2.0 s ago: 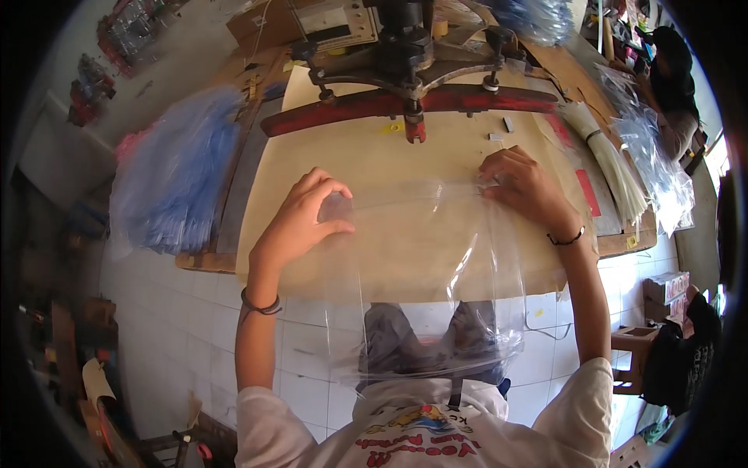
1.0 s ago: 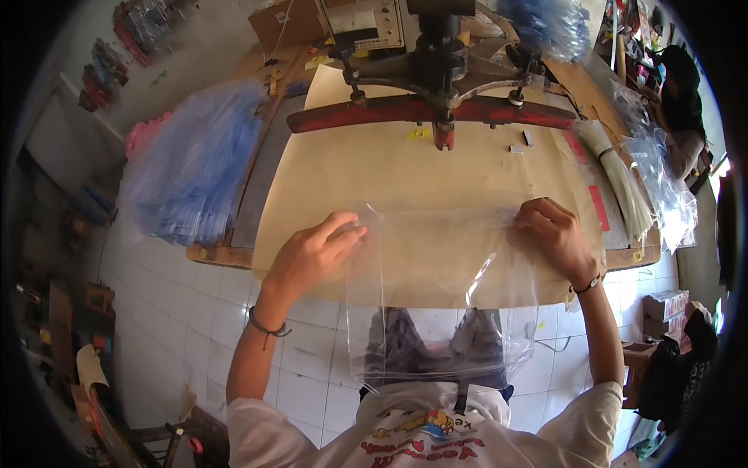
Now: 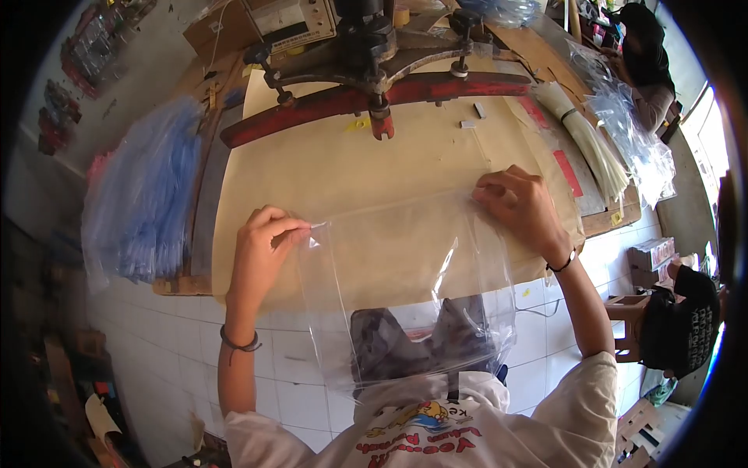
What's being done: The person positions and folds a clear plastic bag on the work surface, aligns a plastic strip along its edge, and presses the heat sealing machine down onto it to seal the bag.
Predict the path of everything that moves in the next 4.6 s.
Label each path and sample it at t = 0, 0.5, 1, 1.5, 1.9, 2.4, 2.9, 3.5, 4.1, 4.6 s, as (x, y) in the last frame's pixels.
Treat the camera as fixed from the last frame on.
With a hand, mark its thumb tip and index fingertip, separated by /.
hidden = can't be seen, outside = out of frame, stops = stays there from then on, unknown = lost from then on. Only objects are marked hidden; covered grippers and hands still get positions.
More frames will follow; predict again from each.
left hand: (303, 233)/(302, 221) (293, 234)/(304, 218) (294, 235)/(305, 221) (292, 236)/(302, 222) (293, 234)/(300, 224) (293, 256)/(302, 234) (309, 223)/(302, 233) (318, 256)/(342, 212) (335, 269)/(333, 217) (332, 224)/(313, 193)
right hand: (482, 200)/(483, 189) (481, 193)/(482, 183) (484, 197)/(480, 184) (483, 199)/(474, 184) (483, 188)/(472, 177) (481, 202)/(480, 191) (480, 201)/(489, 197) (475, 201)/(461, 172) (477, 227)/(460, 177) (460, 204)/(465, 178)

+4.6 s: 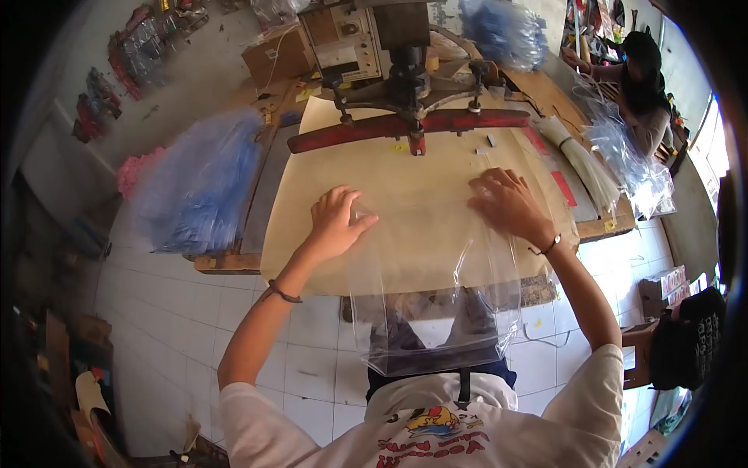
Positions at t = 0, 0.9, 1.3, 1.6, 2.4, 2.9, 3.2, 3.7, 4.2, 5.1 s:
clear plastic bag: (430, 278) (363, 236) (330, 228) (196, 89) (335, 237) (334, 223) (345, 200) (387, 171) (422, 151) (430, 139)
left hand: (372, 220)/(359, 195) (273, 228)/(266, 204) (240, 228)/(237, 210) (38, 248)/(28, 232) (358, 316)/(371, 304) (350, 305)/(335, 280) (328, 261)/(320, 240) (336, 200)/(336, 189) (369, 159)/(370, 156) (376, 162)/(377, 143)
right hand: (473, 206)/(477, 188) (468, 200)/(461, 173) (433, 180)/(436, 165) (379, 16)/outside (421, 215)/(420, 203) (411, 183)/(415, 187) (425, 172)/(419, 170) (457, 162)/(454, 153) (483, 140)/(477, 145) (469, 168)/(490, 125)

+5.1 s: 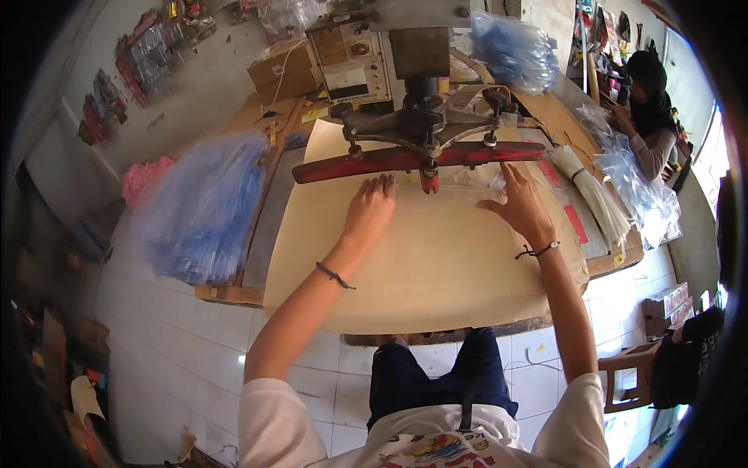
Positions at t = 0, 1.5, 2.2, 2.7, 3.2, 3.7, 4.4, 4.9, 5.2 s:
clear plastic bag: (442, 173) (447, 174) (451, 171) (453, 168) (450, 169) (457, 168) (463, 172) (459, 170) (455, 169)
left hand: (385, 195)/(387, 175) (408, 201)/(406, 181) (408, 195)/(403, 174) (422, 203)/(420, 177) (421, 209)/(419, 179) (453, 226)/(462, 194) (507, 210)/(497, 178) (507, 208)/(493, 173) (507, 207)/(492, 174)
right hand: (482, 204)/(504, 158) (499, 184)/(487, 168) (500, 192)/(497, 171) (491, 193)/(491, 175) (493, 197)/(499, 177) (497, 205)/(499, 179) (514, 187)/(509, 171) stops

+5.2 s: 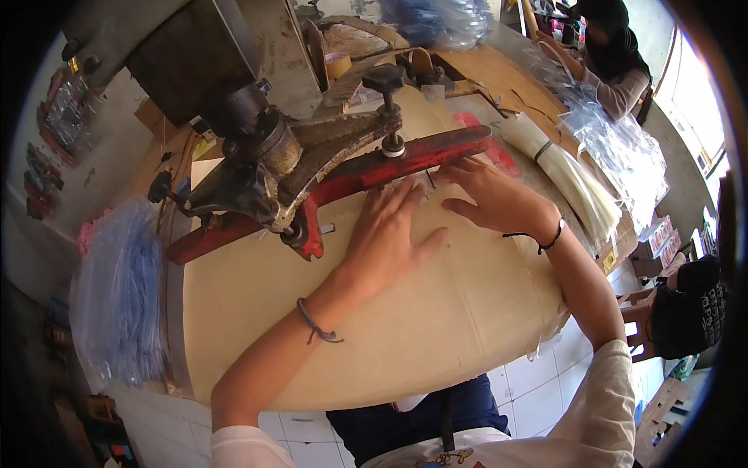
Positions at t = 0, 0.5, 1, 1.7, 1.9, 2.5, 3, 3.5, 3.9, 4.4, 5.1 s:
left hand: (443, 233)/(415, 184) (443, 235)/(417, 182) (429, 229)/(409, 194) (431, 229)/(413, 196) (431, 227)/(416, 193) (425, 225)/(415, 199) (428, 234)/(411, 195) (428, 231)/(403, 196) (379, 254)/(352, 229) (378, 255)/(345, 218) (378, 254)/(340, 216)
right hand: (448, 206)/(438, 179) (443, 204)/(434, 174) (443, 211)/(433, 192) (440, 211)/(435, 168) (437, 212)/(431, 170) (439, 215)/(431, 188) (441, 216)/(431, 185) (434, 225)/(419, 196) (423, 222)/(419, 199) (425, 221)/(419, 197) (426, 225)/(413, 196)

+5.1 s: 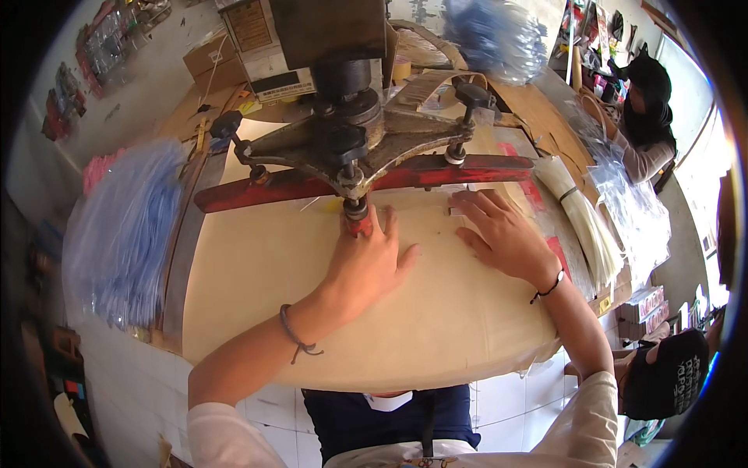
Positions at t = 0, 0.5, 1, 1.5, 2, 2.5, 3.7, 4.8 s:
clear plastic bag: (397, 194) (391, 194) (362, 201) (350, 202) (350, 203) (352, 205) (392, 204) (408, 205)
left hand: (412, 249)/(385, 205) (345, 243)/(336, 201) (331, 248)/(325, 214) (325, 252)/(321, 217) (325, 252)/(320, 217) (325, 250)/(323, 215) (333, 246)/(336, 217) (332, 244)/(329, 229)
right hand: (462, 232)/(456, 204) (455, 230)/(453, 205) (458, 224)/(451, 204) (463, 229)/(451, 203) (465, 229)/(453, 203) (469, 233)/(457, 202) (457, 243)/(457, 202) (459, 247)/(459, 203)

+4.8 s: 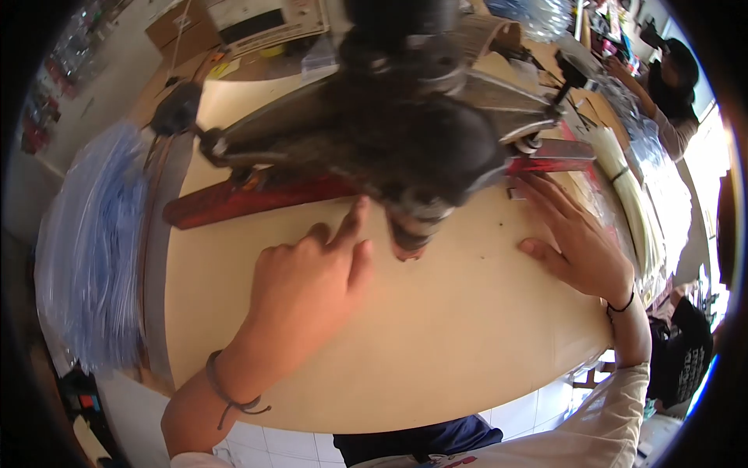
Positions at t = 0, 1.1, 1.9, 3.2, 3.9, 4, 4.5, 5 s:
clear plastic bag: (467, 191) (443, 191) stops
thin translucent plastic strip: hidden hidden hidden hidden (407, 394) (405, 383) (370, 342) (381, 333)
left hand: (355, 251)/(347, 227) (376, 299)/(368, 263) (375, 460)/(404, 431) (382, 436)/(414, 412) (385, 417)/(383, 417) (382, 423)/(367, 426) (304, 360)/(302, 358) (314, 361)/(308, 360)
right hand: (526, 246)/(524, 184) (579, 203)/(576, 206) (647, 144)/(637, 158) (704, 139)/(696, 129) (407, 409)/(408, 390) (414, 398)/(413, 385) (441, 340)/(439, 331) (462, 323)/(460, 313)

